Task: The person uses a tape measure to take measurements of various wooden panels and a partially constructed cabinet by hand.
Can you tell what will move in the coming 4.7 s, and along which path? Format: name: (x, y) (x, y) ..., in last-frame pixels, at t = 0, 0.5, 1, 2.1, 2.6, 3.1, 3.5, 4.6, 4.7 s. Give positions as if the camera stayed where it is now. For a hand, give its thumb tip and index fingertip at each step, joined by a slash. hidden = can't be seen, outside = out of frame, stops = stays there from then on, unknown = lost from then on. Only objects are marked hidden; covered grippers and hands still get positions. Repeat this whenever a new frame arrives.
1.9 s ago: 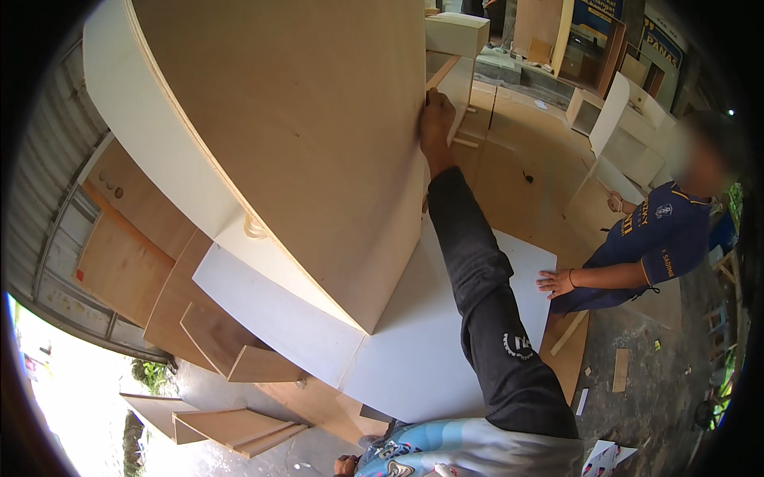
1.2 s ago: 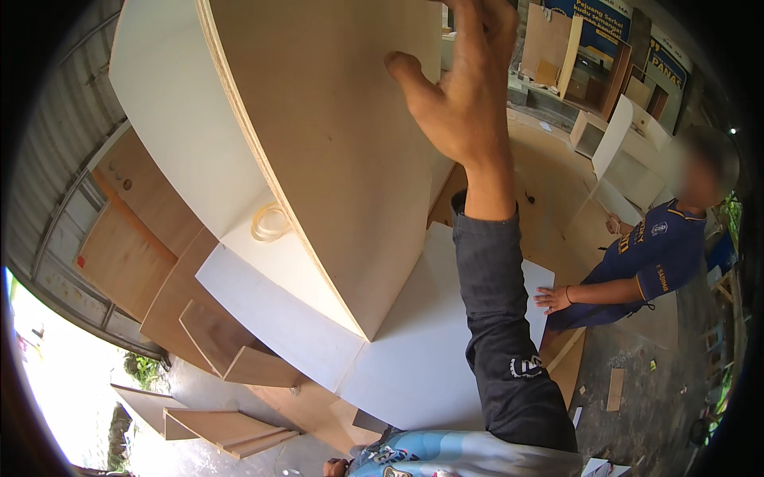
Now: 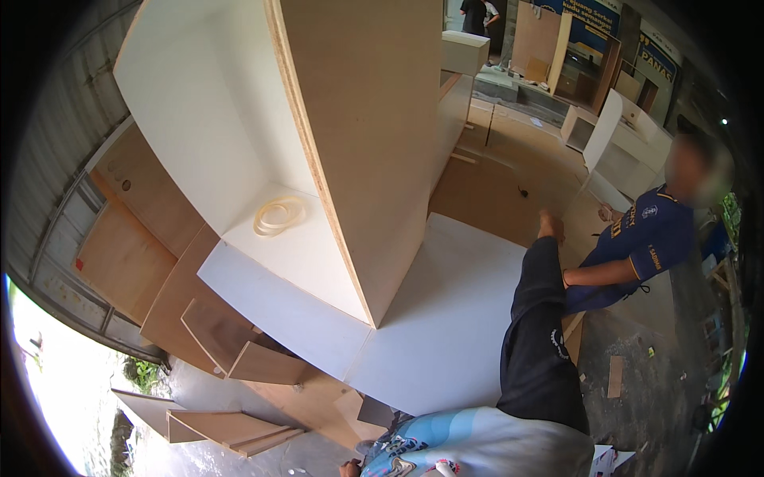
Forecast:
black tape measure with yellow blade: hidden hidden hidden hidden (145, 343) (181, 187) (267, 293) (354, 469) (360, 459)
left hand: (360, 462)/(358, 459) (356, 457)/(359, 455) (349, 471)/(352, 467) (343, 453)/(342, 454) (160, 313)/(111, 262) (192, 179)/(181, 123) (267, 294)/(259, 248) (397, 460)/(407, 451) outside
right hand: (542, 205)/(554, 220) (424, 319)/(437, 319) (387, 388)/(374, 354) (417, 344)/(419, 320) (649, 149)/(665, 106) unknown

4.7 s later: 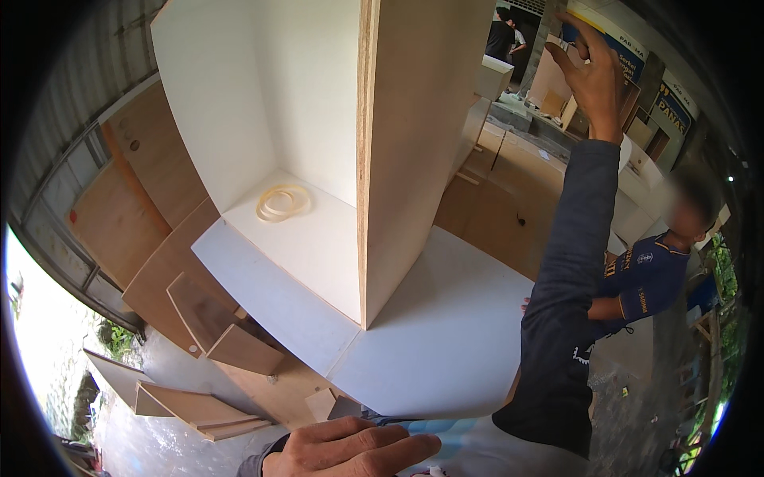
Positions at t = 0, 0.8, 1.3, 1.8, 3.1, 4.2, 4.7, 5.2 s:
black tape measure with yellow blade: (368, 451) (384, 403) hidden hidden hidden hidden hidden hidden
left hand: (422, 474)/(439, 470) (389, 400)/(426, 359) (345, 398)/(340, 357) stops
right hand: (552, 46)/(558, 14) (563, 72)/(572, 41) (576, 92)/(592, 56) (534, 62)/(561, 18) outside stops

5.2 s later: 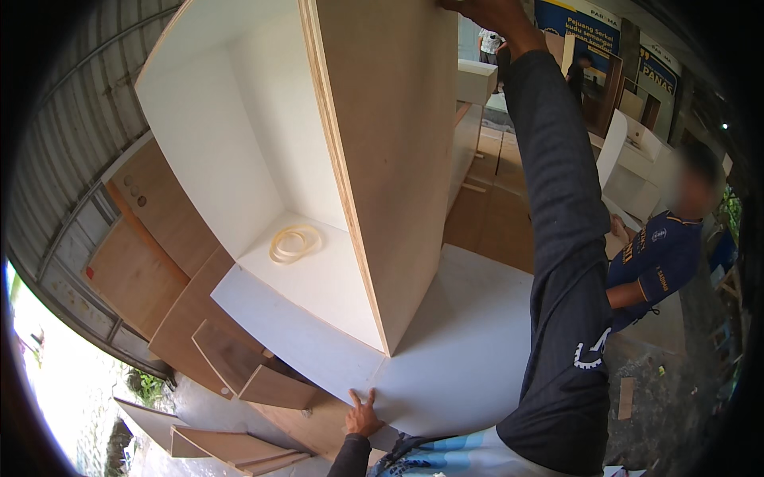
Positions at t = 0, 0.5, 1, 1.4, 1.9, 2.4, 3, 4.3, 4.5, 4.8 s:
right hand: (445, 2)/outside (443, 2)/outside (443, 2)/outside (443, 1)/outside (444, 2)/outside (440, 33)/outside (419, 344)/(434, 328) (419, 367)/(435, 350) stops

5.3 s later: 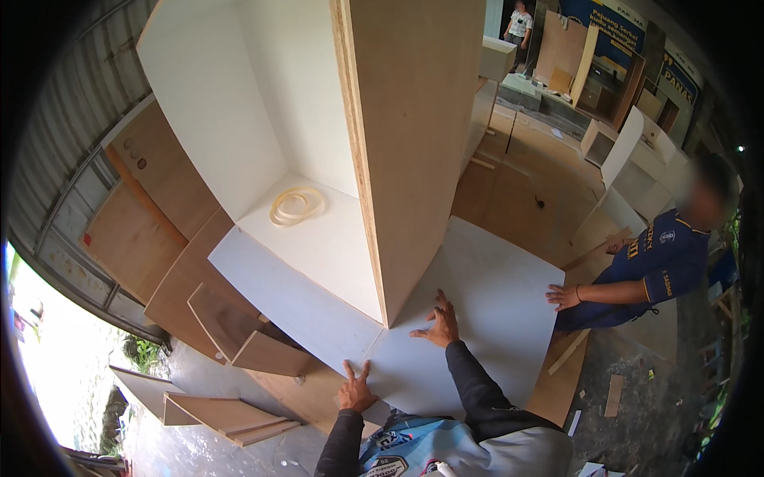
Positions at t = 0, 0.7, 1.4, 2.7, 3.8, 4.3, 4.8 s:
black tape measure with yellow blade: hidden hidden (366, 368) (454, 236) (464, 121) stops
left hand: (377, 399)/(367, 362) (377, 400)/(367, 362) (363, 350)/(354, 337) unknown
right hand: (412, 333)/(431, 321) (412, 332)/(429, 325) (362, 385)/(364, 351) (453, 228)/(452, 220) (467, 109)/(462, 107) stops

